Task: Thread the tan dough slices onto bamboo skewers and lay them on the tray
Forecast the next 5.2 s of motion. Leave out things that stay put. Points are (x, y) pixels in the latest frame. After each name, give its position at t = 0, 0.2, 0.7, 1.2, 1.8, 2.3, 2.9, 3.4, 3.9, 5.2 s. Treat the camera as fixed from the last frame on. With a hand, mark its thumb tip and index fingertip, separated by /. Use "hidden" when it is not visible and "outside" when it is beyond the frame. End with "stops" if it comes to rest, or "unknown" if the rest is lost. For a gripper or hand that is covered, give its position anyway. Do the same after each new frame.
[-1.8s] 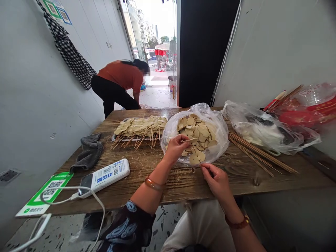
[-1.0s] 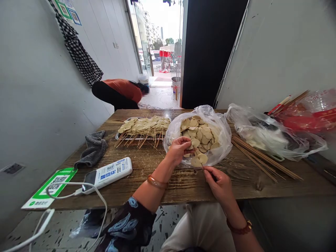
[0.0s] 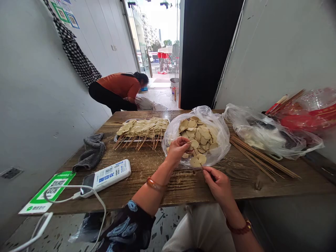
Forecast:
bamboo skewer with dough slices: (199, 160) (199, 161) (202, 161) (201, 161) (201, 160) (205, 162) (211, 158) (211, 158) (203, 160) (197, 165)
tan dough slice: (193, 143) (194, 144) (201, 149) (199, 149) (198, 148) (204, 153) (211, 150) (209, 150) (201, 154) (195, 158)
left hand: (193, 143)/(189, 143) (194, 145)/(190, 144) (201, 152)/(197, 150) (201, 150)/(201, 153) (200, 148)/(199, 151) (204, 150)/(204, 152) (189, 149)/(190, 145) (188, 144)/(188, 146) (186, 139)/(183, 137) (185, 139)/(184, 138)
right hand: (204, 171)/(200, 169) (205, 171)/(200, 169) (206, 169)/(202, 168) (205, 170)/(201, 171) (206, 169)/(202, 168) (208, 168)/(205, 169) (214, 165)/(210, 164) (213, 166)/(208, 166) (207, 169)/(203, 170) (202, 173)/(198, 175)

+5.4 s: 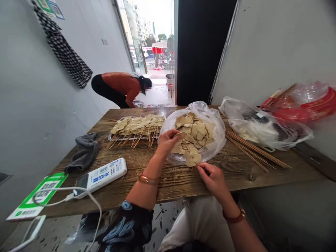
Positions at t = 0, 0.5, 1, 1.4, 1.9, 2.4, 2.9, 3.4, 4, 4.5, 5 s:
tan dough slice: (181, 134) (182, 135) (183, 137) (182, 137) (185, 138) (185, 138) (187, 139) (191, 141) (189, 139) (189, 140) (192, 143)
left hand: (182, 136)/(181, 135) (185, 137)/(183, 135) (184, 137)/(181, 136) (182, 137)/(180, 136) (184, 138)/(183, 138) (184, 138)/(182, 138) (186, 141)/(183, 141) (189, 139)/(190, 141) (189, 139)/(189, 140) (190, 141)/(190, 143) (193, 143)/(193, 145)

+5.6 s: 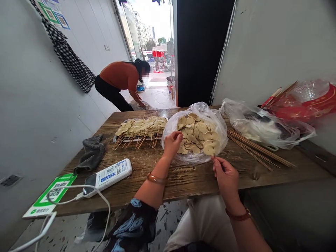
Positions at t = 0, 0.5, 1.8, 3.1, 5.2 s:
left hand: (182, 135)/(183, 134) (188, 143)/(191, 135) unknown

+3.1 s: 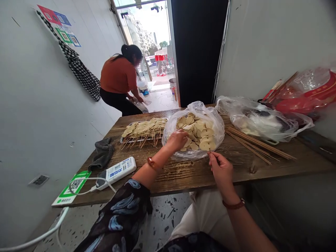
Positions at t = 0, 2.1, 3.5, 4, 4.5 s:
bamboo skewer with dough slices: (208, 144) (207, 144) (208, 144) (217, 147) (218, 148)
tan dough slice: (207, 140) (207, 140) (206, 139) (216, 144) (217, 145)
tan dough slice: (206, 134) (206, 133) (205, 133) (215, 137) (216, 137)
left hand: (186, 139)/(190, 137) (181, 121)/(184, 124) (187, 136)/(188, 134) (193, 142)/(195, 143) (199, 133)/(197, 129)
right hand: (211, 154)/(207, 153) (210, 154)/(206, 154) (211, 155)/(207, 155) (220, 160)/(217, 160) (221, 162)/(218, 160)

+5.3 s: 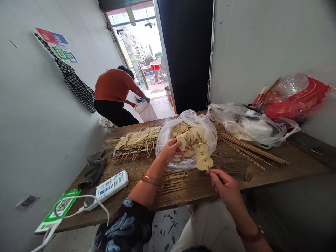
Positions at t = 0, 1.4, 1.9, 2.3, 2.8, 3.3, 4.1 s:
bamboo skewer with dough slices: (204, 160) (194, 167) (194, 169) (194, 168) (195, 168) stops
tan dough slice: (203, 157) (193, 165) (193, 167) (193, 167) (194, 166) stops
tan dough slice: (201, 149) (189, 159) (189, 160) (190, 160) (190, 160) (190, 158) (190, 156)
tan dough slice: (181, 143) (179, 146) (181, 148) (180, 148) (181, 149) stops
left hand: (184, 143)/(184, 142) (179, 148)/(180, 146) (180, 150)/(182, 150) (180, 150)/(181, 148) (178, 148)/(179, 147) (181, 150)/(181, 149) (183, 150)/(180, 150)
right hand: (211, 173)/(206, 173) (203, 179)/(201, 181) (202, 180)/(200, 181) (202, 180)/(200, 180) (204, 181)/(201, 181) (204, 180)/(201, 180) (203, 177)/(201, 178)

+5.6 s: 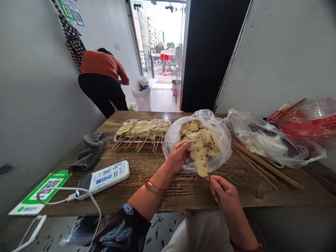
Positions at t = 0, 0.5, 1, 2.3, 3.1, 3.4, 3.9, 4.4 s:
bamboo skewer with dough slices: (201, 162) (194, 159) (195, 158) (187, 154) (185, 153) (184, 152) (185, 151) (199, 149)
tan dough slice: (195, 144) (190, 141) (191, 142) (185, 139) (183, 138) (183, 137) (183, 138) (198, 135)
left hand: (191, 142)/(193, 144) (189, 142)/(192, 141) (186, 139)/(191, 141) (184, 140)/(189, 138) (184, 139)/(187, 137) (183, 139)/(186, 136) (183, 138)/(187, 136) (185, 138)/(190, 141)
right hand: (211, 179)/(204, 179) (201, 179)/(197, 177) (202, 179)/(198, 178) (191, 173)/(189, 178) (191, 168)/(188, 173) (190, 166)/(187, 172) (191, 165)/(188, 169) (202, 164)/(199, 166)

